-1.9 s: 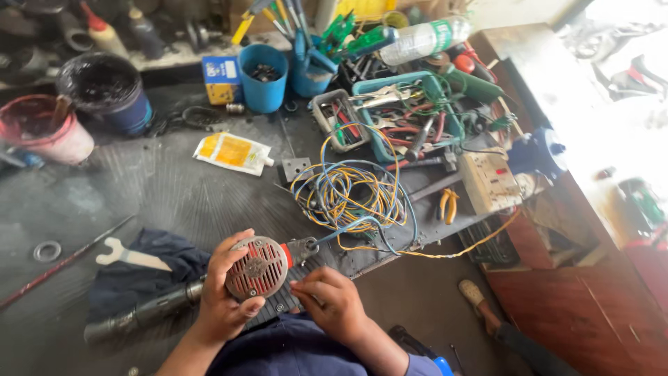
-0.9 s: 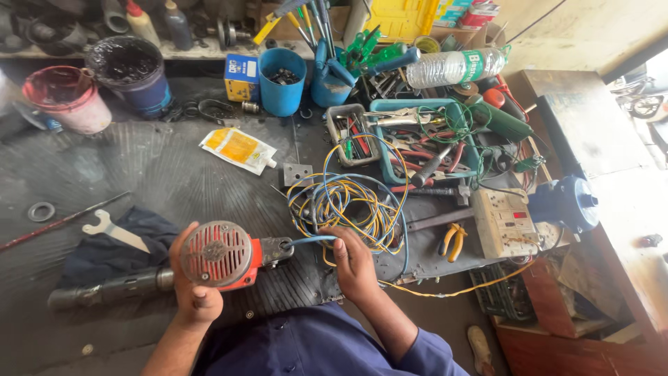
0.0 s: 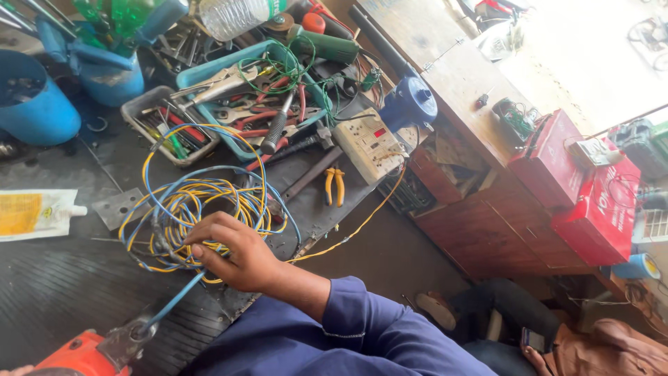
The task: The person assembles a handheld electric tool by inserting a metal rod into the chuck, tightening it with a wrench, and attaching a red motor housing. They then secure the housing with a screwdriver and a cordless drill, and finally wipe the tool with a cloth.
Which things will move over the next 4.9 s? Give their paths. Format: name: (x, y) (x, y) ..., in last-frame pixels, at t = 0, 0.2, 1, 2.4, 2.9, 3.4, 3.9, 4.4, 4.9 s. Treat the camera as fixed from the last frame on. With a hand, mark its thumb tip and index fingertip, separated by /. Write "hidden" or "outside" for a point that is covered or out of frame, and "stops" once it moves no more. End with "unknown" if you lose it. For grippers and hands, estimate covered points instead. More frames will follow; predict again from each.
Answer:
red and grey electric hammer tool: (75, 358) (75, 367) outside (46, 374) (42, 370) (44, 366) (43, 372) stops
left hand: (44, 361)/outside outside outside outside outside outside outside outside outside
right hand: (194, 251)/(189, 242) (203, 248)/(199, 239) (215, 231)/(215, 226) (201, 238)/(197, 239) (201, 239)/(196, 240) unknown

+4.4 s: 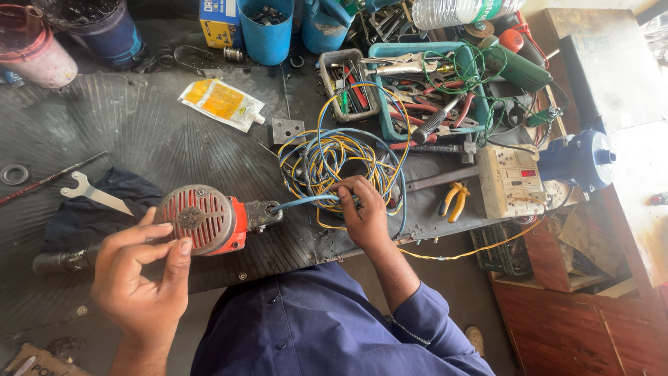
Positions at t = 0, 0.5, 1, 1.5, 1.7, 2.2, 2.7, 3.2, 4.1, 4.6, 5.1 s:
green cordless drill: hidden hidden hidden (341, 202) (356, 209) (359, 215) (414, 269) (452, 255) (383, 178) (386, 180) (372, 202)
coiled blue and yellow cable: (339, 170) (338, 165) (341, 165) (349, 157) stops
thin metal drill bit: (269, 150) (269, 150) (269, 150) (269, 150) (271, 153) (274, 171) hidden hidden outside hidden hidden
left hand: (188, 235)/(172, 251) (186, 238)/(172, 242) (248, 283)/(241, 296) (320, 269)/(324, 248) (347, 247)/(345, 199) (369, 242)/(353, 184) (391, 323)/(394, 232) (381, 206)/(375, 205) (293, 49)/(293, 48) (366, 62)/(374, 65) (329, 81)/(354, 56)
right hand: (341, 188)/(338, 187) (400, 170)/(412, 159) (332, 238)/(337, 212) (362, 209)/(371, 217) (364, 196)/(370, 197) (365, 237)/(368, 198) (405, 276)/(394, 247) (427, 260)/(434, 235) (370, 190)/(380, 155) (375, 189)/(390, 167) (362, 209)/(386, 184)

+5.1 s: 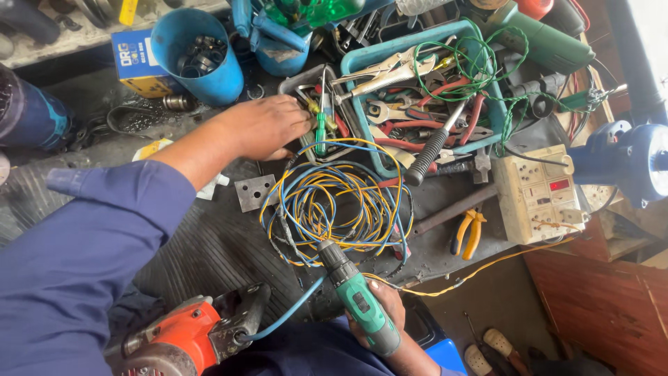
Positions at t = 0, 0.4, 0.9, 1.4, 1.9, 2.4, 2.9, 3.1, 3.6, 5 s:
red and grey electric hammer tool: (183, 339) (183, 339) (183, 339) (183, 339) (183, 339) (183, 339) (183, 339) (183, 339) (183, 339) (164, 354)
green cordless drill: (362, 305) (362, 299) (360, 299) (359, 306) (367, 307) outside outside outside outside outside
silver screwdriver bit: hidden hidden hidden hidden (303, 135) outside outside outside outside outside
left hand: (291, 158)/(317, 122) (295, 144)/(312, 115) (316, 117)/(314, 117) (313, 118)/(313, 117) (296, 152)/(289, 139) outside outside outside outside outside
right hand: (352, 309)/(375, 285) (351, 304)/(375, 279) (349, 303)/(372, 279) (347, 307)/(370, 288) (348, 314)/(385, 298) outside outside outside outside outside

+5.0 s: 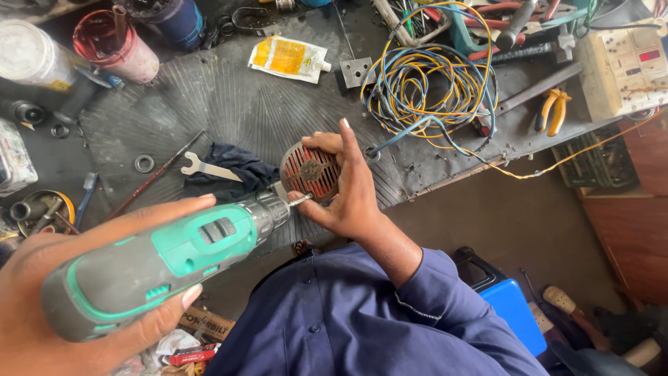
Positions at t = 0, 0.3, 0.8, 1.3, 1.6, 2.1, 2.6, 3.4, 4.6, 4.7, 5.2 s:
red and grey electric hammer tool: (310, 175) (309, 175) (307, 179) (311, 179) (315, 174) (321, 183) (328, 211) (325, 198) (338, 198) stops
green cordless drill: (167, 261) (184, 231) (253, 268) (215, 262) (117, 243) (115, 245) (124, 243) stops
dark navy cloth: (232, 174) (232, 174) (232, 174) (232, 174) (232, 174) (232, 174) (232, 174) (232, 174) (256, 166) (255, 157) (275, 148)
flat silver wrench: (211, 168) (211, 168) (211, 168) (211, 168) (211, 168) (211, 168) (211, 168) (227, 174) (183, 117) stops
silver screwdriver bit: (299, 200) (305, 197) (307, 197) (309, 196) (261, 176) (62, 202) (65, 191) stops
left hand: (184, 302)/(204, 205) (215, 261)/(234, 178) (233, 290)/(276, 164) (194, 273)/(241, 155) (122, 274)/(122, 194) (102, 273)/(64, 238) (192, 243)/(173, 213) (200, 186)/(204, 162) (272, 173)/(256, 165) (281, 169)/(255, 146) (294, 140)/(302, 125)
right hand: (293, 195)/(345, 118) (300, 197)/(338, 119) (286, 188)/(334, 111) (286, 189)/(331, 112) (289, 191)/(326, 112) (274, 218)/(286, 152) (295, 278)/(307, 255) (296, 256)/(309, 230) (327, 151)/(350, 130) (330, 146)/(350, 129) (337, 141)/(355, 126)

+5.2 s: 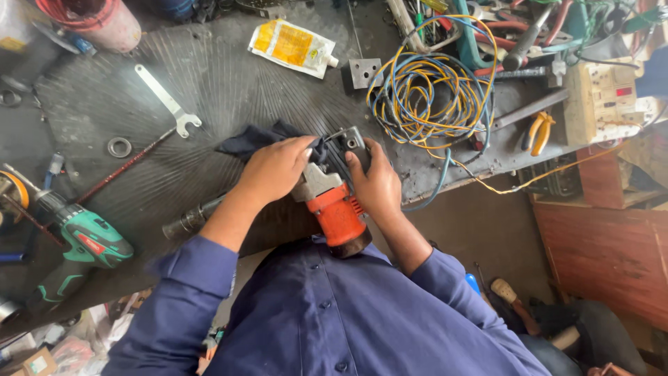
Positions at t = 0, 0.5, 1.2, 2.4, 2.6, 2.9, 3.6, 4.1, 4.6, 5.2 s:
red and grey electric hammer tool: (330, 202) (327, 193) (332, 198) (326, 175) (329, 178) (324, 180) (328, 181) (334, 175) (334, 174) (329, 176)
dark navy cloth: (269, 144) (253, 173) (273, 213) (265, 162) (263, 165) (256, 168) (251, 168) (257, 162) (258, 159) (240, 163)
coiled blue and yellow cable: (430, 96) (430, 96) (430, 96) (430, 96) (430, 96) (430, 96) (411, 99) (439, 93) (434, 92) (426, 103)
left hand: (309, 151)/(317, 135) (245, 222)/(239, 207) (258, 262)/(254, 223) (257, 209)/(260, 177) (261, 207)/(265, 172) (273, 191)/(274, 167) (285, 174)/(284, 169) (284, 170)/(278, 159) (279, 171)/(272, 159) (245, 183)/(227, 174)
right hand: (349, 154)/(366, 138) (339, 168)/(352, 145) (344, 205)/(368, 197) (345, 165)/(357, 121) (370, 193)/(375, 167) (521, 167)/(538, 162) outside (490, 174)/(497, 159) (529, 89)/(540, 85) (461, 203)/(445, 133)

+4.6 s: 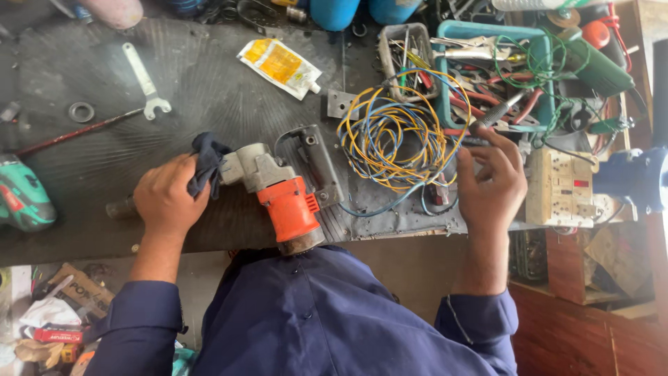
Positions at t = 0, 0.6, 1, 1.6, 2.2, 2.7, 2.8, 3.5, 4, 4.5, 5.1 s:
dark navy cloth: (207, 162) (118, 154) (223, 230) (224, 273) (217, 296) (219, 222) (245, 238) (271, 224) (252, 264) (92, 204) (120, 203)
coiled blue and yellow cable: (397, 141) (382, 152) stops
left hand: (204, 172)/(198, 157) (113, 159)/(94, 144) (226, 317)/(245, 237) (227, 293)/(249, 270) (197, 353)/(207, 316) (223, 265)/(235, 234) (260, 293)/(272, 247) (288, 284)/(296, 266) (240, 320)/(248, 320) (63, 197)/(74, 154) (109, 230)/(103, 212)
right hand: (456, 149)/(468, 148) (348, 238)/(362, 169) (260, 215)/(232, 207) (215, 272)/(256, 245) (262, 312)/(231, 272) (268, 369)/(267, 316) (284, 350)/(282, 308) (325, 325)/(327, 307) (316, 325)/(316, 309) (264, 292)/(289, 276) (243, 249)/(269, 224)

